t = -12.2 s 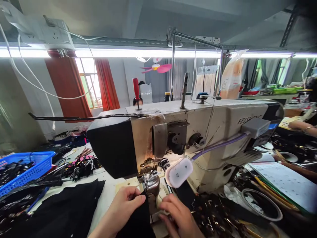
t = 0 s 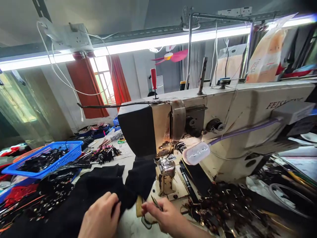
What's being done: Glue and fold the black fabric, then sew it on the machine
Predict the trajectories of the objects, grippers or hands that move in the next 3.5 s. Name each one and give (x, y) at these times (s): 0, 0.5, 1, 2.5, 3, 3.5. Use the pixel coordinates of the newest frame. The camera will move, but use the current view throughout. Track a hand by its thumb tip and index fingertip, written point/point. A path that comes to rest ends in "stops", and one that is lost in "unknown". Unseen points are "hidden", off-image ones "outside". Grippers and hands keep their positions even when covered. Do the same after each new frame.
black fabric piece: (113, 192) (144, 211) (164, 194) (177, 207) (178, 207) (171, 198)
left hand: (116, 203)/(117, 211) (145, 182)/(146, 192) (167, 180)/(163, 184) unknown
right hand: (145, 204)/(144, 218) (158, 217)/(164, 216) (174, 189)/(173, 198) (183, 198)/(178, 195) (186, 192)/(183, 195) (180, 195)/(174, 192)

